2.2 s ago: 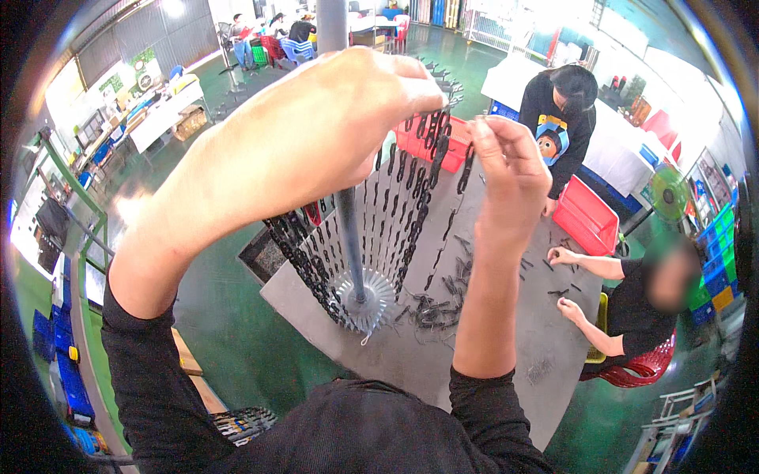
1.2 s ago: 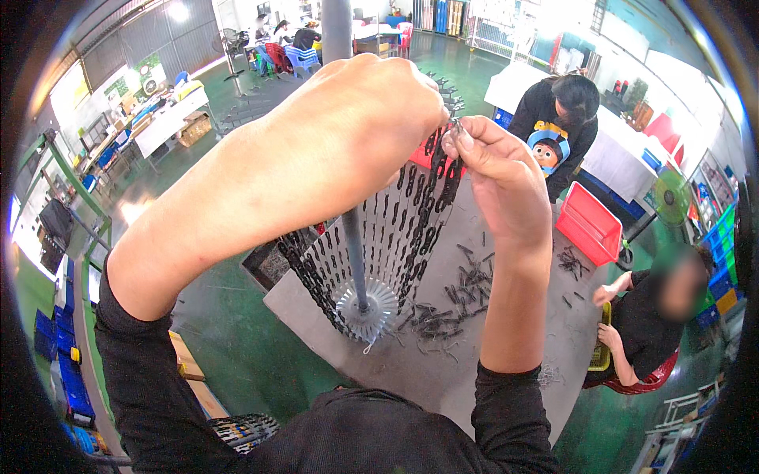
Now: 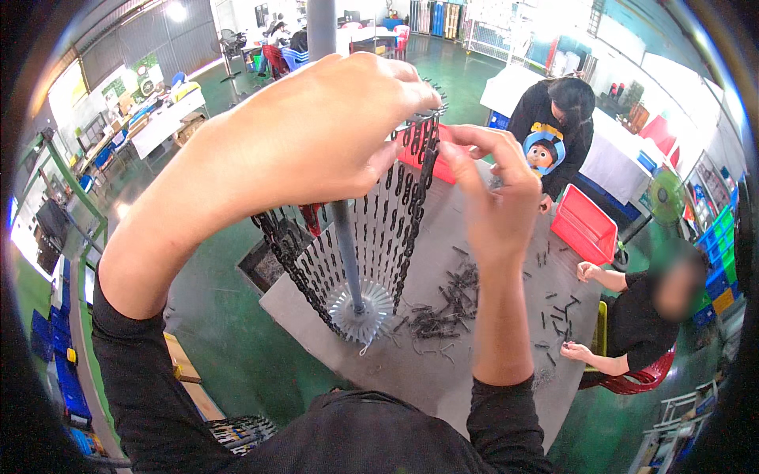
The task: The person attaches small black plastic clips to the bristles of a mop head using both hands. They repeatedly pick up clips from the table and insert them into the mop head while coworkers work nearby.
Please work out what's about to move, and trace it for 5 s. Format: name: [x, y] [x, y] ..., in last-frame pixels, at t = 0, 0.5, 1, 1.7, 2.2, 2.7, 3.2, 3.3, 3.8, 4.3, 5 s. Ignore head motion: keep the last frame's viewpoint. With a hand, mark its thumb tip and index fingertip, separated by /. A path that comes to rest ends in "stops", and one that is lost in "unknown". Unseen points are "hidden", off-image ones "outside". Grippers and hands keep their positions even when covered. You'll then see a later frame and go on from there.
metal pole rack with spoked discs: [344, 231] [354, 237] [349, 233] [353, 249] [355, 245] [354, 248] [349, 245] [348, 241] [346, 238] [363, 233] [367, 229]
wire strand of black clips: hidden [433, 216] [447, 247] [432, 247] [436, 234] [439, 240] [456, 257] [471, 253] hidden hidden hidden
left hand: [384, 129]/[430, 98] [385, 133]/[438, 115] [377, 123]/[432, 105] [409, 143]/[440, 119] [396, 136]/[441, 122] [407, 145]/[455, 130] [388, 148]/[416, 126] [382, 132]/[429, 117] [375, 146]/[444, 116] [393, 143]/[445, 122] [384, 138]/[446, 116]
right hand: [456, 147]/[463, 134] [455, 146]/[452, 138] [487, 156]/[483, 156] [454, 139]/[459, 136] [465, 149]/[458, 147] [483, 161]/[474, 155] [516, 176]/[505, 169] [531, 167]/[524, 160] [473, 162]/[480, 150] [448, 149]/[458, 146] [457, 145]/[462, 141]

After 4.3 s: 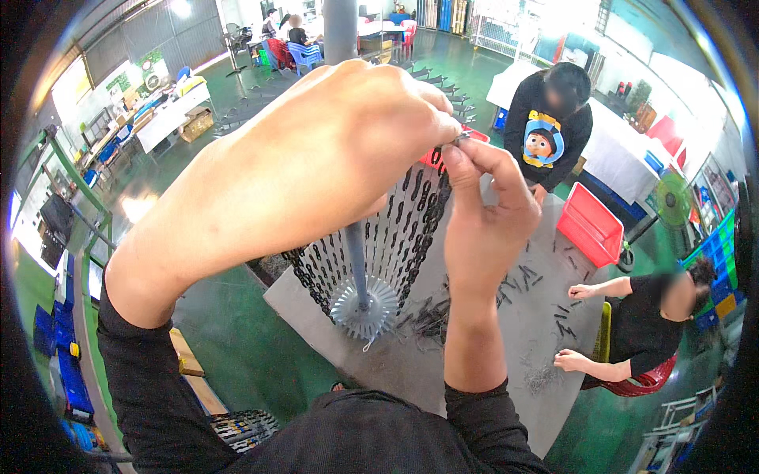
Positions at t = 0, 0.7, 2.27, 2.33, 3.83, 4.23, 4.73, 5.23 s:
metal pole rack with spoked discs: [355, 241] [359, 236] [346, 241] [346, 242] [346, 237] [340, 233] [340, 241] [342, 245]
wire strand of black clips: [429, 231] [432, 223] [433, 238] [430, 241] [470, 264] hidden hidden hidden
left hand: [385, 147]/[439, 124] [376, 142]/[441, 118] [358, 151]/[430, 120] [361, 154]/[431, 114] [356, 127]/[421, 112] [360, 135]/[422, 86] [360, 145]/[410, 121] [362, 148]/[417, 129]
right hand: [444, 151]/[455, 147] [453, 147]/[458, 143] [448, 150]/[452, 143] [446, 149]/[450, 142] [530, 179]/[522, 173] [480, 162]/[488, 145] [422, 146]/[422, 141] [441, 158]/[432, 155]

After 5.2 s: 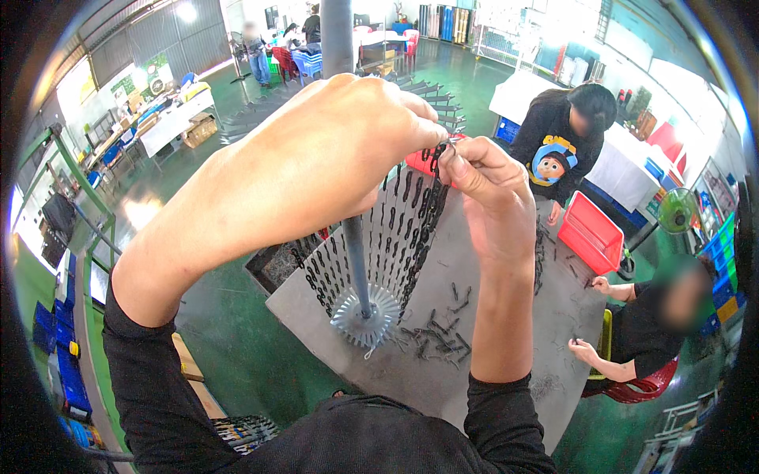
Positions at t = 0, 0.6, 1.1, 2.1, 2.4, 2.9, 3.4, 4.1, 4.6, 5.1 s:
wire strand of black clips: [428, 231] [419, 235] [433, 260] [426, 230] [435, 235] [493, 263] hidden hidden hidden hidden
wire strand of black clips: hidden hidden hidden hidden hidden hidden [413, 228] [444, 243] [438, 237] [439, 231]
left hand: [374, 149]/[426, 132] [376, 143]/[423, 120] [362, 133]/[409, 112] [375, 130]/[409, 109] [371, 126]/[415, 108] [339, 134]/[394, 107] [366, 138]/[397, 116] [378, 128]/[423, 112] [374, 138]/[427, 113] [383, 130]/[421, 111]
right hand: [449, 160]/[440, 157] [430, 157]/[429, 155] [454, 175]/[455, 174] [435, 137]/[436, 133] [458, 140]/[446, 141] [543, 184]/[546, 180] [421, 146]/[428, 138] [485, 152]/[472, 148] [446, 139]/[446, 133] [448, 134]/[442, 137]

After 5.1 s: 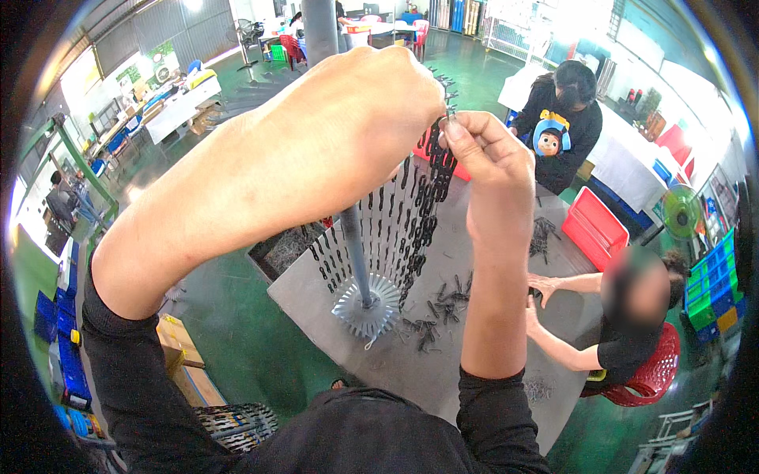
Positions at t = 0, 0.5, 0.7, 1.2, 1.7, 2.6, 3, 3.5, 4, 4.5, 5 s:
metal pole rack with spoked discs: [352, 231] [339, 228] [334, 232] [339, 235] [330, 232] [337, 228] [337, 225] [339, 230] [346, 237] [342, 223] [348, 228]
wire strand of black clips: [432, 223] [485, 237] hidden hidden hidden hidden hidden hidden hidden hidden hidden
wire strand of black clips: hidden hidden hidden [414, 221] [470, 238] hidden hidden hidden hidden hidden hidden
wire strand of black clips: hidden hidden hidden hidden hidden [410, 216] [470, 233] hidden hidden hidden hidden
wire strand of black clips: hidden hidden hidden hidden hidden hidden hidden [410, 217] [423, 232] hidden hidden
left hand: [375, 119]/[414, 100] [354, 120]/[404, 100] [366, 123]/[415, 86] [361, 127]/[405, 104] [334, 121]/[388, 98] [359, 125]/[397, 101] [347, 125]/[402, 99] [375, 143]/[402, 97] [367, 129]/[413, 108] [365, 128]/[417, 87] [388, 130]/[423, 102]
right hand: [443, 125]/[437, 127] [532, 154]/[528, 157] [535, 165]/[546, 156] [426, 129]/[425, 127] [517, 159]/[506, 160] [421, 123]/[420, 119] [520, 153]/[517, 148] [417, 134]/[427, 126] [465, 141]/[460, 133] [477, 146]/[485, 131] [434, 129]/[440, 128]

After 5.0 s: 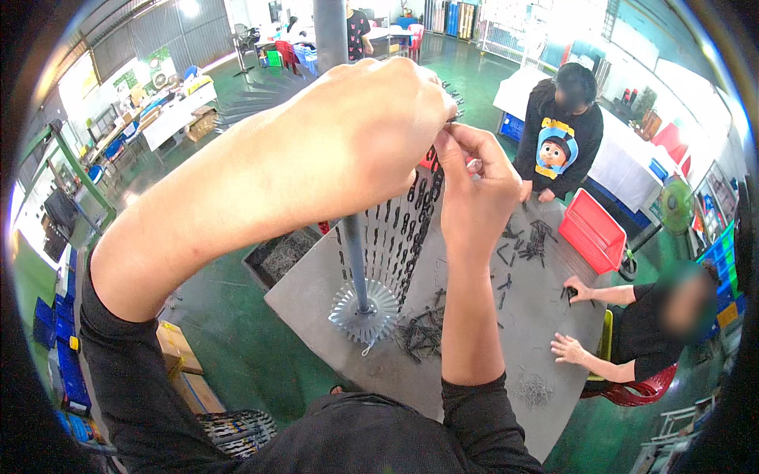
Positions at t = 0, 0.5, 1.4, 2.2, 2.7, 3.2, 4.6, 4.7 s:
metal pole rack with spoked discs: [353, 239] [348, 243] [339, 252] [344, 250] [334, 250] [344, 248] [336, 251] [337, 253]
wire strand of black clips: [427, 219] [452, 248] hidden hidden hidden hidden hidden hidden
wire strand of black clips: hidden hidden [416, 232] [414, 233] [453, 245] hidden hidden hidden
left hand: [395, 137]/[430, 106] [364, 126]/[411, 100] [366, 136]/[396, 113] [378, 141]/[418, 94] [357, 121]/[400, 98] [369, 137]/[420, 89] [372, 125]/[391, 108] [376, 124]/[398, 111]
right hand: [440, 135]/[446, 134] [505, 149]/[499, 144] [432, 131]/[429, 124] [426, 132]/[433, 122] [509, 145]/[501, 139] [436, 140]/[447, 128] [424, 119]/[423, 115] [435, 124]/[431, 118]

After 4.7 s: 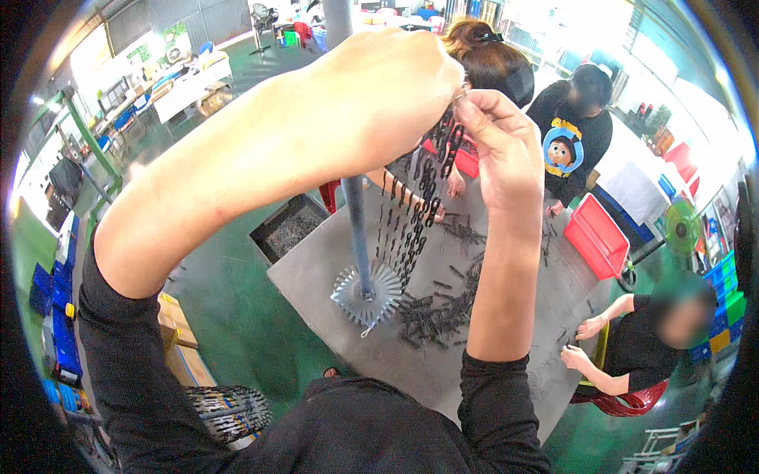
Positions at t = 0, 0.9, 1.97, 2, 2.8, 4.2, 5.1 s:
metal pole rack with spoked discs: [356, 217] [345, 204] [353, 211] [354, 211] [353, 208] [355, 212] [375, 214]
bunch of black clip strands: hidden hidden hidden hidden [415, 188] [424, 197] [441, 207]
left hand: [406, 95]/[428, 87] [385, 96]/[413, 74] [377, 87]/[412, 74] [378, 89]/[414, 76] [391, 103]/[427, 72] [421, 103]/[437, 91] [437, 140]/[455, 125]
right hand: [460, 103]/[457, 98] [433, 104]/[440, 97] [436, 99]/[434, 97] [440, 100]/[436, 98] [473, 112]/[478, 102] [462, 97]/[455, 93] [520, 135]/[502, 125]

